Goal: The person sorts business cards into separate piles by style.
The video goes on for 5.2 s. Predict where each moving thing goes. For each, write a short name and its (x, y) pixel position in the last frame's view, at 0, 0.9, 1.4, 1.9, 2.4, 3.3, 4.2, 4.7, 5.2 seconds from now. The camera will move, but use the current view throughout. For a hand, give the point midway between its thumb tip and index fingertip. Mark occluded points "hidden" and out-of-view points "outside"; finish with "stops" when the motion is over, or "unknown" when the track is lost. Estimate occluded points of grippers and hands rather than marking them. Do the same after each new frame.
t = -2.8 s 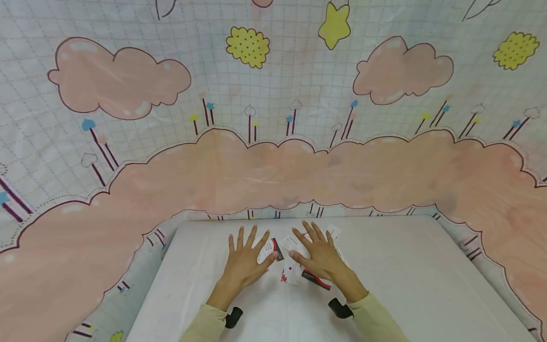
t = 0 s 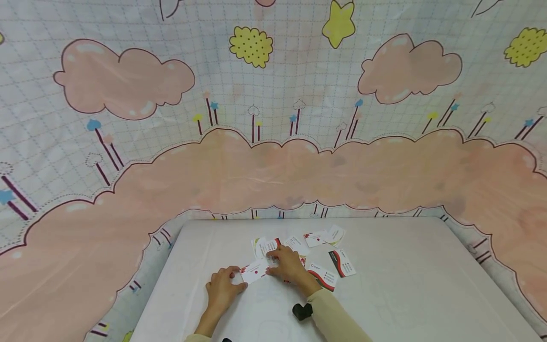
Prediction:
white business card with red floral corners: (256, 271) (257, 266) (263, 266) (265, 276) (266, 286) (264, 290) (256, 311) stops
left hand: (238, 277) (241, 273) (248, 273) (248, 278) (249, 285) (247, 292) (247, 289) (259, 276) (277, 273)
right hand: (261, 264) (264, 262) (270, 262) (274, 269) (275, 282) (273, 292) (276, 288) (290, 271) (298, 261)

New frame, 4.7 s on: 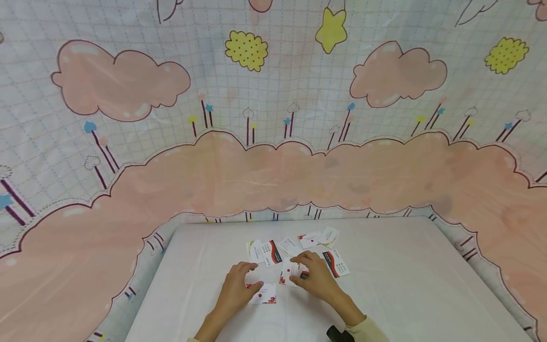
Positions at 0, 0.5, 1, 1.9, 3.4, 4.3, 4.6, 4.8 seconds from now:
left hand: (255, 275) (273, 272) (279, 275) (280, 279) (276, 272) (278, 269) (276, 269) (273, 269)
right hand: (285, 269) (293, 259) (289, 262) (291, 267) (295, 260) (292, 262) stops

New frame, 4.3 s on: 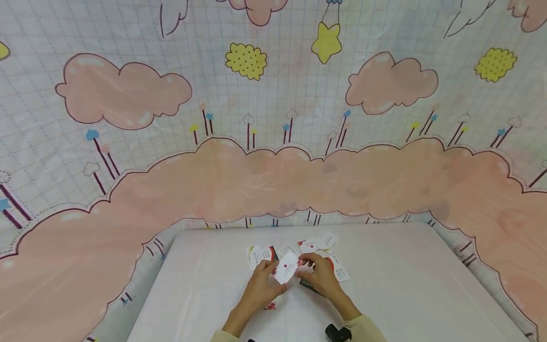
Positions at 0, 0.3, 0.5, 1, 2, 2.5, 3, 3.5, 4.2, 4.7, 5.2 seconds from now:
white business card with red floral corners: (286, 267) (284, 266) (283, 266) (279, 277) (264, 287) (259, 295) (259, 296) (260, 294) (263, 295) (266, 299) (261, 299)
left hand: (277, 274) (275, 273) (272, 273) (267, 279) (248, 290) (245, 294) (244, 296) (245, 296) (245, 294) (245, 292) (246, 284)
right hand: (292, 266) (289, 265) (288, 265) (284, 271) (270, 288) (268, 294) (266, 296) (267, 294) (268, 293) (268, 292) (281, 281)

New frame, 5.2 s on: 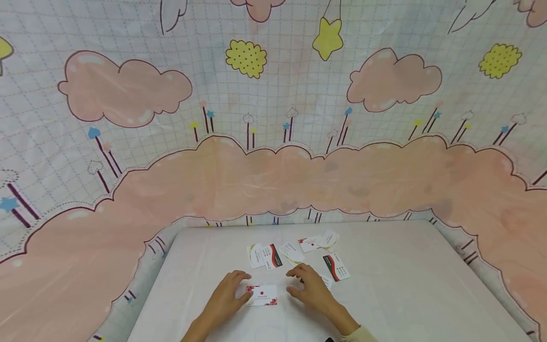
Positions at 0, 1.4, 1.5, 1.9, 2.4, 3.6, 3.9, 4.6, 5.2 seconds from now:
left hand: (246, 285) (285, 247) (287, 245) (291, 241) (294, 242) (299, 248) (298, 245) (295, 239) (290, 239)
right hand: (281, 282) (315, 250) (315, 248) (313, 242) (311, 242) (312, 243) (312, 242) (311, 237) (308, 235)

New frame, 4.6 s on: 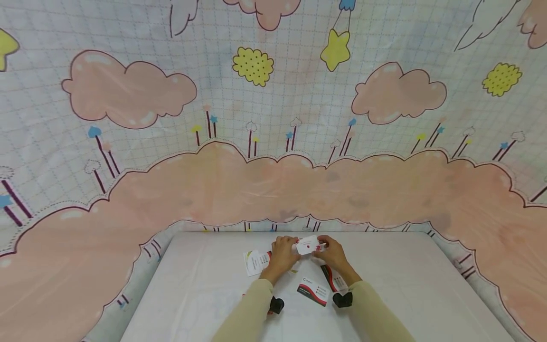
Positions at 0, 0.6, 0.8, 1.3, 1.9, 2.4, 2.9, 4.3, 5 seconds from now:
white business card with red floral corners: (308, 245) (306, 245) (304, 246) (299, 251) (291, 263) (283, 274) (274, 286) (260, 300) (257, 303)
left hand: (294, 247) (289, 248) (286, 249) (282, 254) (274, 265) (265, 276) (255, 288) (242, 301) (240, 304)
right hand: (310, 246) (307, 243) (305, 244) (301, 250) (297, 260) (292, 272) (281, 284) (266, 300) (264, 304)

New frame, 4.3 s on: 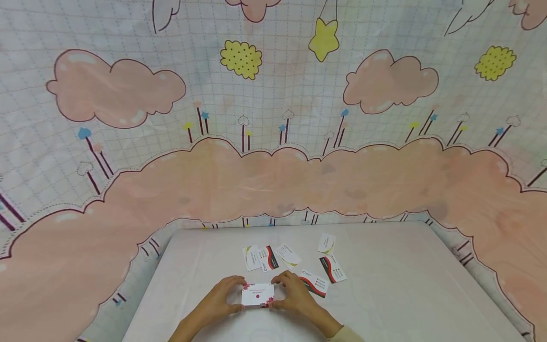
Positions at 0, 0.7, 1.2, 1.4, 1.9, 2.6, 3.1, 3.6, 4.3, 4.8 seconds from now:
white business card with red floral corners: (258, 294) (254, 296) (255, 296) (256, 296) (255, 297) (255, 298) (248, 300) stops
left hand: (241, 296) (239, 299) (239, 299) (239, 299) (239, 299) (239, 295) (240, 285) (247, 273) (273, 261) (289, 264)
right hand: (265, 294) (263, 298) (263, 298) (263, 298) (264, 298) (267, 296) (274, 286) (284, 273) (306, 267) (318, 274)

